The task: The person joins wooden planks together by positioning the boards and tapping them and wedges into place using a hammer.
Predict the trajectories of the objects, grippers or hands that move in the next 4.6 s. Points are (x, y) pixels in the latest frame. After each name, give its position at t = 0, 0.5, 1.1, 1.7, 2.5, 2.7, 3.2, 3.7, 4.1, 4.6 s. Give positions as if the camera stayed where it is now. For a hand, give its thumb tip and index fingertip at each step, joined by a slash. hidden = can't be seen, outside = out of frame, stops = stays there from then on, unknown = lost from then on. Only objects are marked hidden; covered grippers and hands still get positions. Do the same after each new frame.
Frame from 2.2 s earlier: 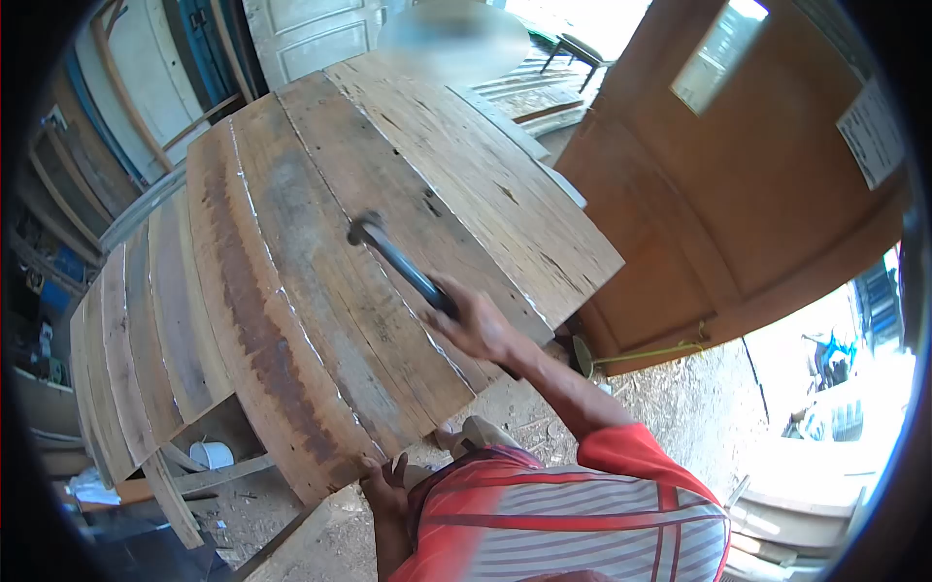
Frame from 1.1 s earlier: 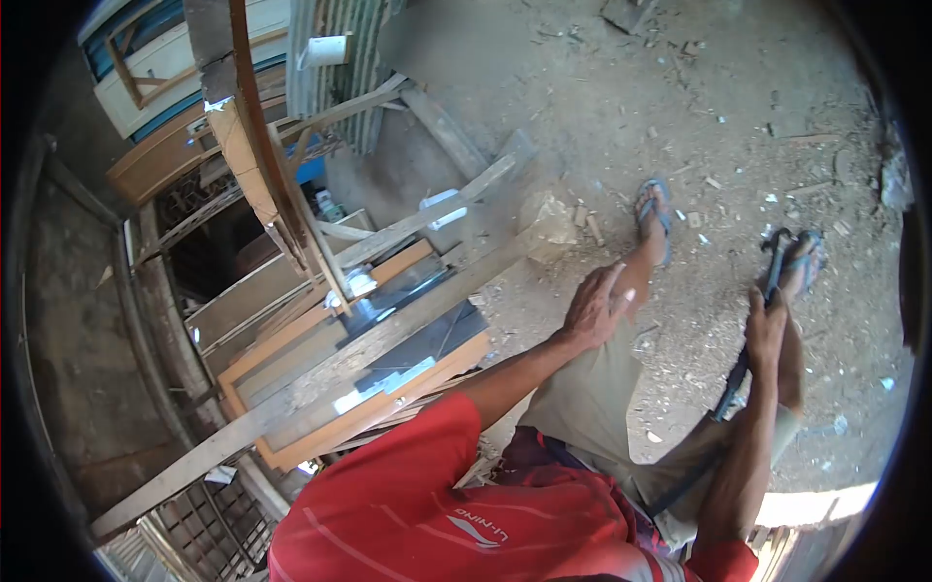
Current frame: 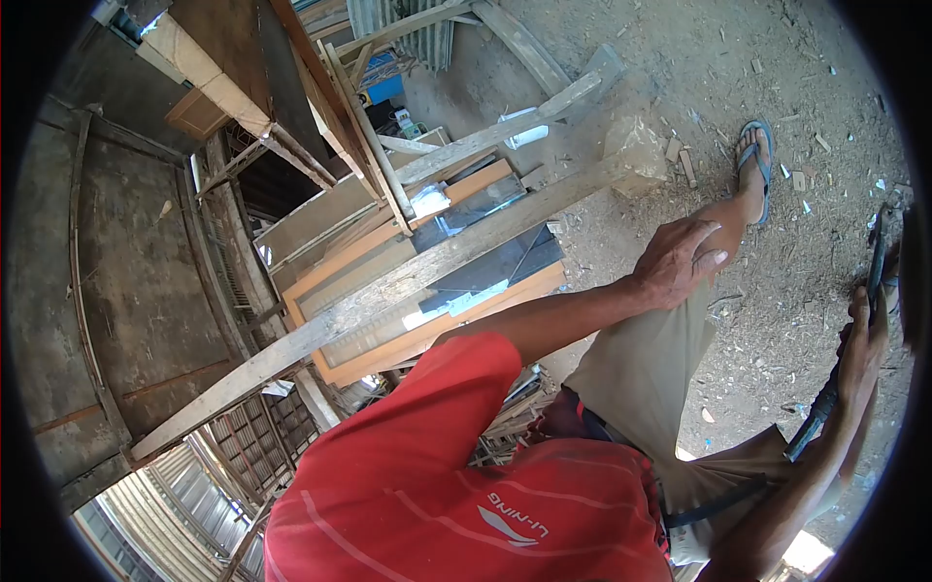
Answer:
claw hammer with dark handle: (865, 317) (834, 340) outside (158, 188) (276, 80) (267, 91) (273, 81) (276, 80) (277, 73) (260, 97)
left hand: (718, 259)/(711, 225) (679, 263)/(674, 230) (370, 160)/(409, 142) (317, 127)/(330, 113) (311, 132)/(331, 113) stops
right hand: (862, 289)/(868, 284) (838, 310)/(846, 296) outside (175, 220)/(161, 183) (274, 85)/(269, 73) (263, 99)/(265, 82) (270, 89)/(272, 73) (275, 89)/(276, 75) (276, 78)/(271, 68) (258, 104)/(259, 91)

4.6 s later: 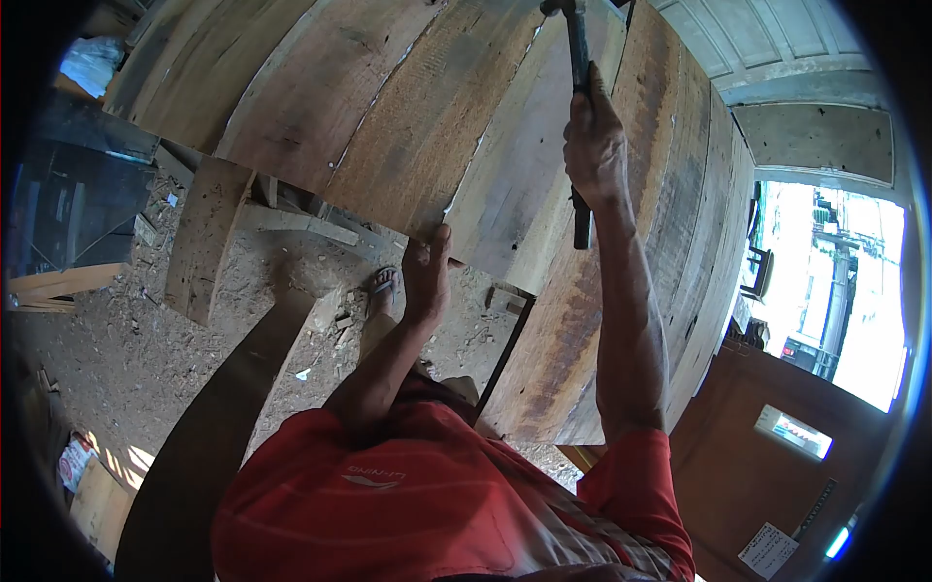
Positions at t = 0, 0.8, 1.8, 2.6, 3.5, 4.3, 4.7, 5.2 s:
claw hammer with dark handle: (582, 105) (574, 130) (558, 150) (567, 166) (482, 505) (409, 366) (405, 369) (408, 380)
left hand: (443, 226)/(439, 215) (441, 229)/(437, 216) (453, 224)/(435, 201) (448, 225)/(429, 203) (270, 414)/(276, 411) (190, 422)/(170, 379) (173, 416)/(149, 380) (186, 425)/(165, 391)
right hand: (580, 98)/(587, 78) (573, 119)/(577, 104) (555, 142)/(571, 118) (568, 156)/(569, 143) (469, 501)/(467, 494) (405, 364)/(403, 354) (400, 365)/(402, 366) (399, 376)/(404, 380)

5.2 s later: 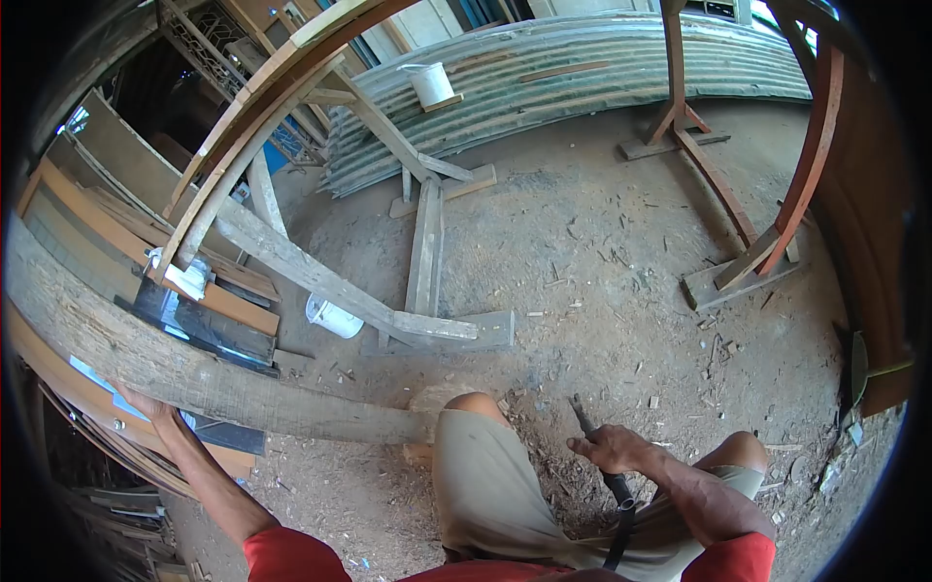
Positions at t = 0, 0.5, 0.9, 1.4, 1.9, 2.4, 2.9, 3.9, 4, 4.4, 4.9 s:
claw hammer with dark handle: (600, 448) (614, 443) (619, 438) (631, 425) (645, 414) (657, 409) (718, 473) hidden hidden outside outside
right hand: (570, 442)/(598, 458) (585, 439)/(602, 429) (590, 434)/(604, 446) (606, 423)/(615, 433) (621, 410)/(626, 422) (635, 410)/(642, 401) (711, 484)/(718, 459) unknown

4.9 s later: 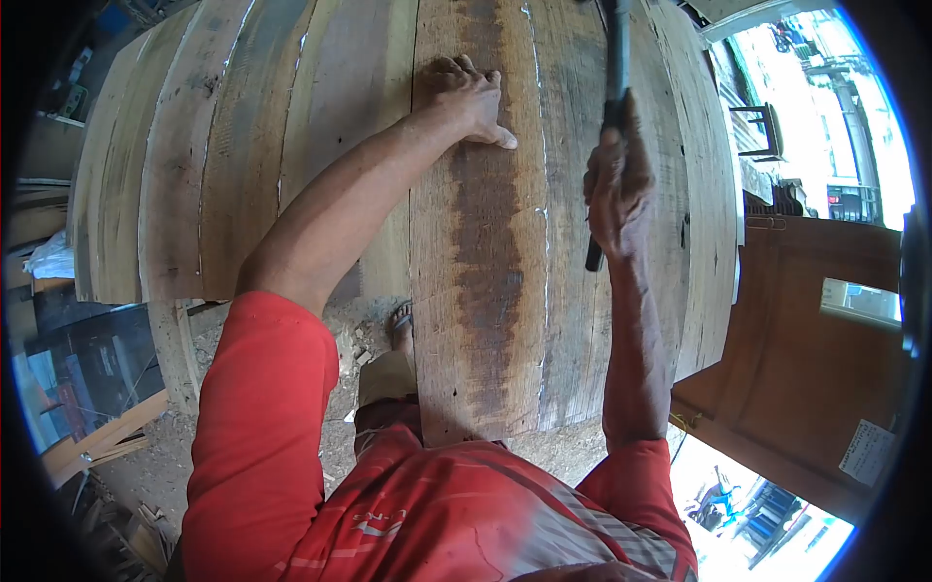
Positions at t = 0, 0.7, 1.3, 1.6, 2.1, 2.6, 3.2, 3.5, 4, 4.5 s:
claw hammer with dark handle: (613, 116) (584, 149) (634, 127) (576, 153) (576, 156) (614, 130) (613, 136) (580, 160) (570, 166) (619, 308)
left hand: (507, 149)/(493, 71) (508, 153)/(488, 83) (513, 155)/(486, 94) (514, 153)/(486, 98) (509, 143)/(487, 85) (511, 153)/(488, 95) (509, 145)/(486, 91) (514, 149)/(489, 89) (512, 155)/(489, 89) (509, 152)/(497, 73)
right hand: (611, 133)/(628, 100) (581, 157)/(588, 124) (615, 139)/(635, 103) (580, 151)/(583, 129) (574, 157)/(582, 126) (599, 144)/(616, 114) (609, 151)/(620, 124) (585, 160)/(588, 134) (569, 171)/(578, 143) (611, 329)/(621, 306)

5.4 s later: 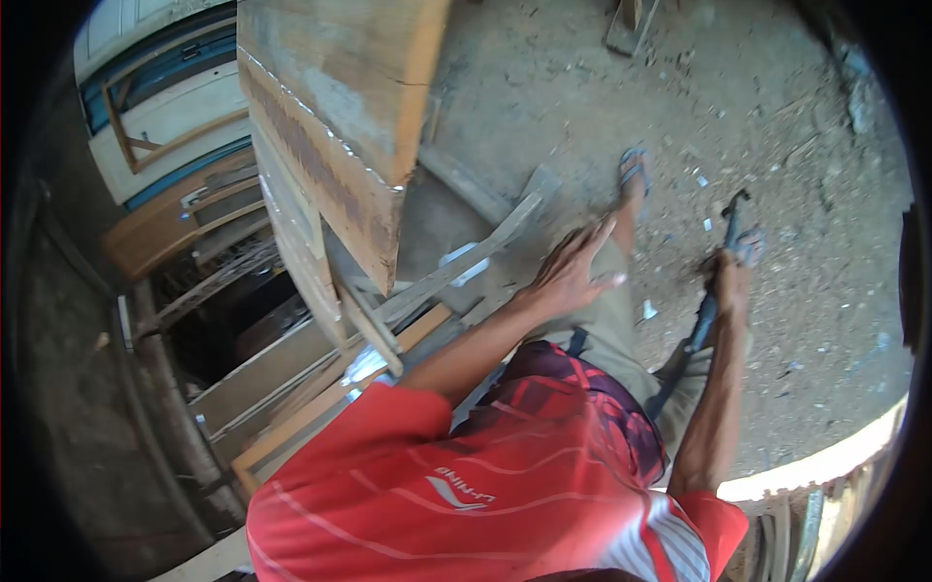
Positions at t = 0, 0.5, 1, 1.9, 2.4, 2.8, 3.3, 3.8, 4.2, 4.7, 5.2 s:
claw hammer with dark handle: (719, 271) (728, 265) (724, 258) (726, 256) (724, 249) (725, 245) (727, 247) stops
left hand: (619, 277)/(607, 220) (631, 258)/(626, 225) (629, 254)/(626, 229) stops
right hand: (719, 247)/(714, 258) (732, 244)/(725, 247) (727, 236)/(718, 242) (729, 232)/(723, 239) (726, 227)/(720, 234) (726, 227)/(718, 233) (729, 229)/(721, 234) (732, 229)/(726, 235) (736, 228)/(731, 232) (742, 227)/(733, 230) (732, 229)/(729, 235)

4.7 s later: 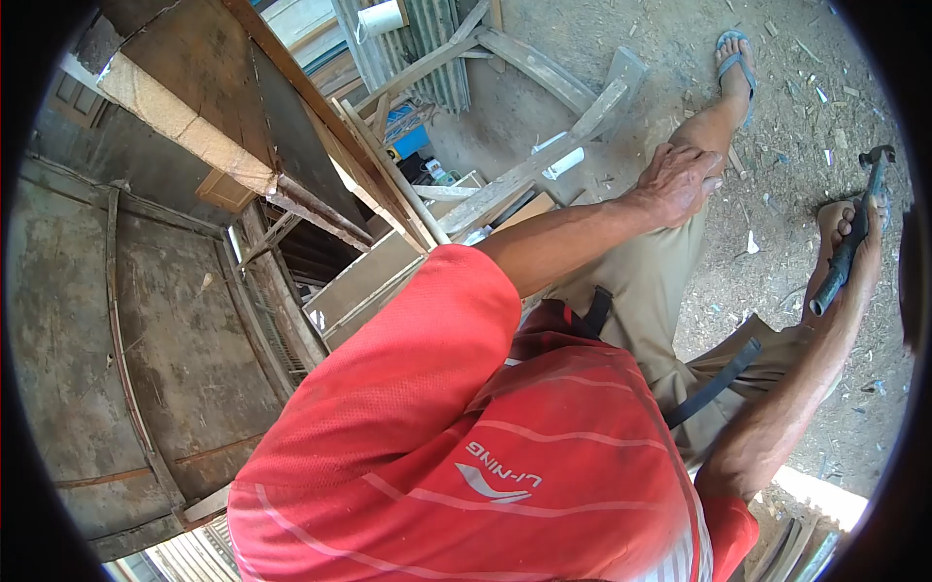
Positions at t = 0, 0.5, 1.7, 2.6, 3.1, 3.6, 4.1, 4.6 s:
right hand: (871, 199)/(858, 197) (857, 194)/(852, 200) (859, 183)/(852, 194) stops

